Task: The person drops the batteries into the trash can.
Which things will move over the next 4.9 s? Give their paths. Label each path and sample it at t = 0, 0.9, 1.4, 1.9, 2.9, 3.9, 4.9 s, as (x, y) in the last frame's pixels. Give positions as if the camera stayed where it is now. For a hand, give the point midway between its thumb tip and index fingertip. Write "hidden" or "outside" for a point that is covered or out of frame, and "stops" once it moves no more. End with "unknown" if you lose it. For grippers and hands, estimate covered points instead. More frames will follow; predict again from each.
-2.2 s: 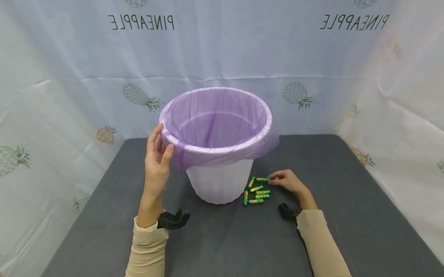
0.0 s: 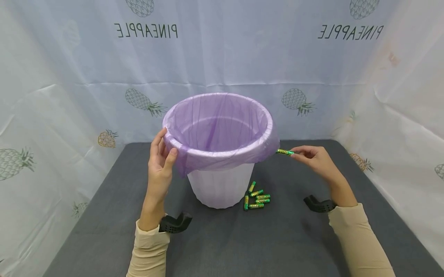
green and yellow battery: (285, 152) (291, 135) (291, 125) (286, 122) (262, 124) hidden hidden
right hand: (294, 156) (301, 138) (301, 129) (295, 124) (271, 123) (285, 139) (272, 175)

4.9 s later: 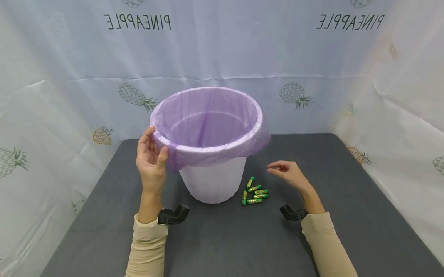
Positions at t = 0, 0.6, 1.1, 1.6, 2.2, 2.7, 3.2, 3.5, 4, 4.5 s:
green and yellow battery: (261, 192) (261, 192) (261, 192) (261, 191) (260, 186) (258, 180) (263, 167) (268, 165) (269, 157) (274, 145)
left hand: (158, 137) (153, 136) (153, 136) (153, 136) (152, 136) (151, 141) (149, 136) stops
right hand: (270, 171) (268, 188) (267, 193) (268, 193) (267, 187) (267, 182) (273, 170) (278, 168) (280, 160) (287, 147)

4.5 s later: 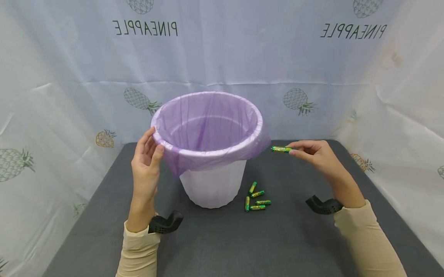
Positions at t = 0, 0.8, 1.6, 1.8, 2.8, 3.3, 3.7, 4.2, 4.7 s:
green and yellow battery: (281, 149) (282, 137) (277, 125) (276, 123) (255, 119) (251, 123) hidden hidden hidden
right hand: (291, 152) (293, 139) (288, 127) (286, 125) (265, 122) (261, 120) (269, 124) (275, 143) (274, 163)

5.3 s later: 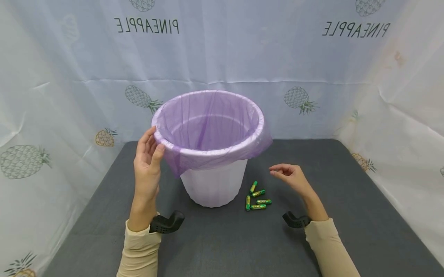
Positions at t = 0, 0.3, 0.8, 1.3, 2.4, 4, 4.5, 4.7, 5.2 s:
green and yellow battery: (259, 193) (259, 193) (259, 193) (259, 193) (257, 191) (264, 179) (268, 174) (270, 172) (274, 168)
right hand: (272, 174) (270, 177) (265, 185) (264, 191) (264, 194) (273, 182) (279, 176) (281, 174) (284, 170)

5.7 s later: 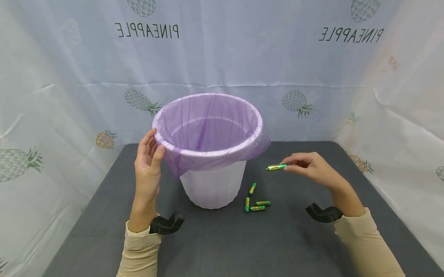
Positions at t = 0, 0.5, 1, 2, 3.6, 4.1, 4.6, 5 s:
green and yellow battery: (276, 167) (279, 162) (280, 154) (274, 142) (251, 124) (250, 127) hidden hidden
right hand: (286, 170) (289, 164) (291, 157) (284, 144) (261, 125) (259, 124) (269, 128) (275, 141)

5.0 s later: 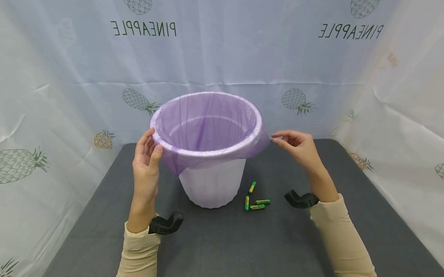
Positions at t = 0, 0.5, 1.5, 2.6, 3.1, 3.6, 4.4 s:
right hand: (274, 140) (273, 156) (265, 171) (256, 183) (255, 185) (257, 189) (263, 188)

